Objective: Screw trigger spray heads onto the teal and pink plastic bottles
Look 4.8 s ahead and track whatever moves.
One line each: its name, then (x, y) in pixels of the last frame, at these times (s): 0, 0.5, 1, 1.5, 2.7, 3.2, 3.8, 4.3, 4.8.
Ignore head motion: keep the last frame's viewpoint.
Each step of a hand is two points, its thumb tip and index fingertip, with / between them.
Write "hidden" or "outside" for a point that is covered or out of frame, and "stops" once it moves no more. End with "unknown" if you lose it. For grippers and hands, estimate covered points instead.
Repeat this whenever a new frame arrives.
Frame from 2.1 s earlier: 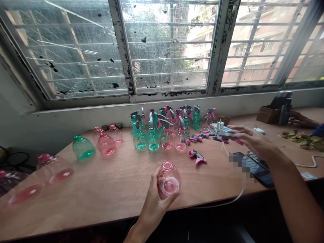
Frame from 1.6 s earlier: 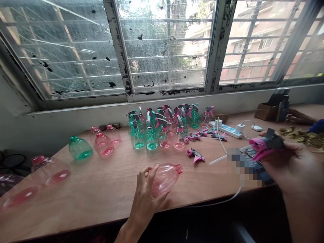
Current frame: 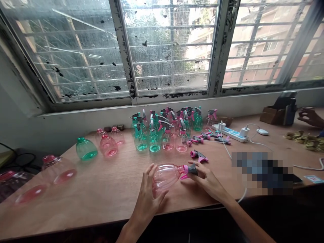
pink plastic bottle: (167, 176) (167, 181) (170, 182) (169, 182) hidden (172, 180) stops
pink and grey trigger spray head: (191, 171) (196, 186) (198, 186) (200, 185) stops
left hand: (165, 187)/(159, 166) (157, 179)/(154, 165) (169, 190)/(161, 168) (169, 192)/(160, 169) unknown
right hand: (188, 173)/(185, 170) (189, 177)/(188, 178) (189, 184)/(187, 175) (189, 184)/(188, 179) (190, 185)/(191, 182) (190, 183)/(191, 180) (191, 180)/(192, 180) (190, 185)/(192, 183) (191, 185)/(192, 182)

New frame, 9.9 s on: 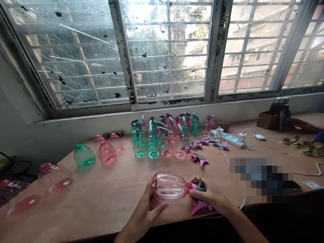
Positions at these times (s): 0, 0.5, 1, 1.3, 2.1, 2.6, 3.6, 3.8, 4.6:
left hand: (165, 203)/(156, 173) (169, 208)/(160, 175) stops

